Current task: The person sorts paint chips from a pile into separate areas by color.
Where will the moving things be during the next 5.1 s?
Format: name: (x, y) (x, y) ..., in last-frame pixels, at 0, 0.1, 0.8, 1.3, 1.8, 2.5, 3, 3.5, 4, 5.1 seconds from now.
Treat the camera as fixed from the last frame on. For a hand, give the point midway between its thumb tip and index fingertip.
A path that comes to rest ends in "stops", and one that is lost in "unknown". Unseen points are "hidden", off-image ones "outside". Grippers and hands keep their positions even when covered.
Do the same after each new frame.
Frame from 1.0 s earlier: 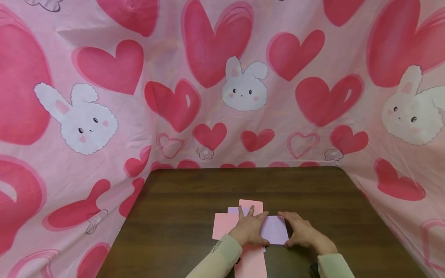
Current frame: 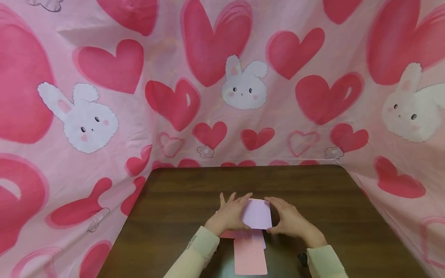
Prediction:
purple paint chip: (257, 214) (248, 212) (195, 225) (189, 233) stops
pink paint chip: (250, 256) (250, 256) (250, 256) (250, 256) (250, 256) (250, 256) (250, 256) (248, 254) (249, 256) (281, 225)
left hand: (252, 214) (242, 211) (190, 226) (183, 234) (185, 235) (234, 239) (242, 260) (243, 263) (243, 264) (275, 227)
right hand: (267, 217) (257, 215) (202, 227) (196, 234) (196, 232) (246, 233) (260, 261) (260, 262) (258, 264) (292, 229)

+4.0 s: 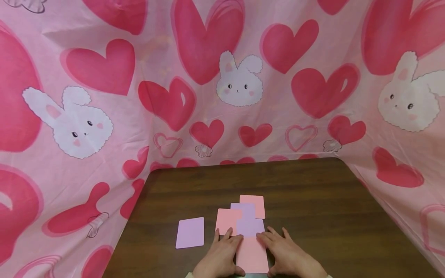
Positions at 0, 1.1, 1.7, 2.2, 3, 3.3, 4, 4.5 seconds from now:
pink paint chip: (252, 254) (282, 221) (293, 220) stops
left hand: (245, 260) (276, 222) (287, 223) (289, 223) (239, 218) (241, 231) (245, 234) (244, 235)
right hand: (261, 259) (293, 223) (302, 223) (303, 224) (273, 224) (260, 234) (259, 236) (257, 236)

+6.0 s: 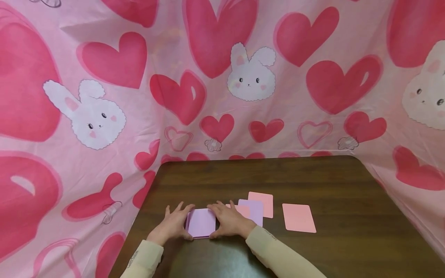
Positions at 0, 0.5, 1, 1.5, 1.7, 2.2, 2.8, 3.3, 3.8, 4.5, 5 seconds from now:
pink paint chip: (241, 212) (241, 212) (241, 212) (241, 212) (241, 212) (238, 220) (238, 219) (238, 220) (237, 219) (261, 209) (296, 211)
left hand: (193, 224) (190, 227) (191, 226) (223, 216) (230, 217) (231, 219) (230, 218) (230, 218) (230, 218) (255, 210) (288, 210)
right hand: (208, 224) (205, 227) (206, 224) (239, 214) (245, 217) (245, 220) (244, 220) (242, 220) (241, 220) (267, 212) (301, 213)

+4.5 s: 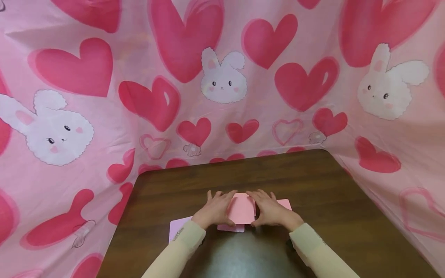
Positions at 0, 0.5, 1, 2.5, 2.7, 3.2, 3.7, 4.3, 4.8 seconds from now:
pink paint chip: (241, 208) (275, 206) (283, 211) (280, 210) stops
purple paint chip: (232, 227) (232, 227) (232, 227) (232, 227) (229, 219) (231, 218) (230, 219) (227, 217) (201, 219)
left hand: (237, 210) (268, 207) (278, 212) (221, 220) (222, 221) (224, 222) (224, 222) (224, 220) (196, 221)
right hand: (249, 211) (281, 208) (290, 212) (240, 219) (240, 221) (240, 221) (239, 221) (237, 217) (211, 219)

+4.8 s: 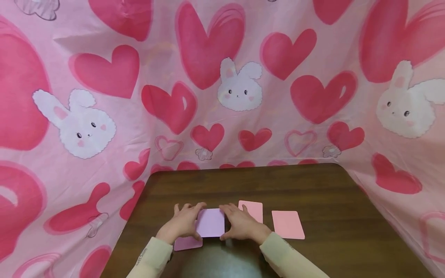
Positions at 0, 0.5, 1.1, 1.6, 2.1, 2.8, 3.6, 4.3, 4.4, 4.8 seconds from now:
purple paint chip: (211, 222) (191, 232) (191, 232) stops
left hand: (203, 225) (181, 239) (180, 241) (209, 215) (241, 211) (245, 216) stops
right hand: (219, 224) (197, 236) (196, 239) (229, 215) (259, 214) (258, 216) (257, 216) (254, 217) stops

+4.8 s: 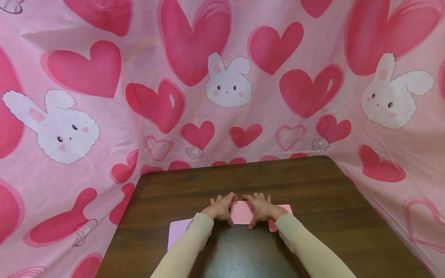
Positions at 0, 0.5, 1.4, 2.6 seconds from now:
pink paint chip: (242, 212) (242, 212) (242, 212) (284, 218)
left hand: (236, 215) (236, 214) (236, 215) (277, 222)
right hand: (246, 214) (247, 213) (248, 213) (293, 220)

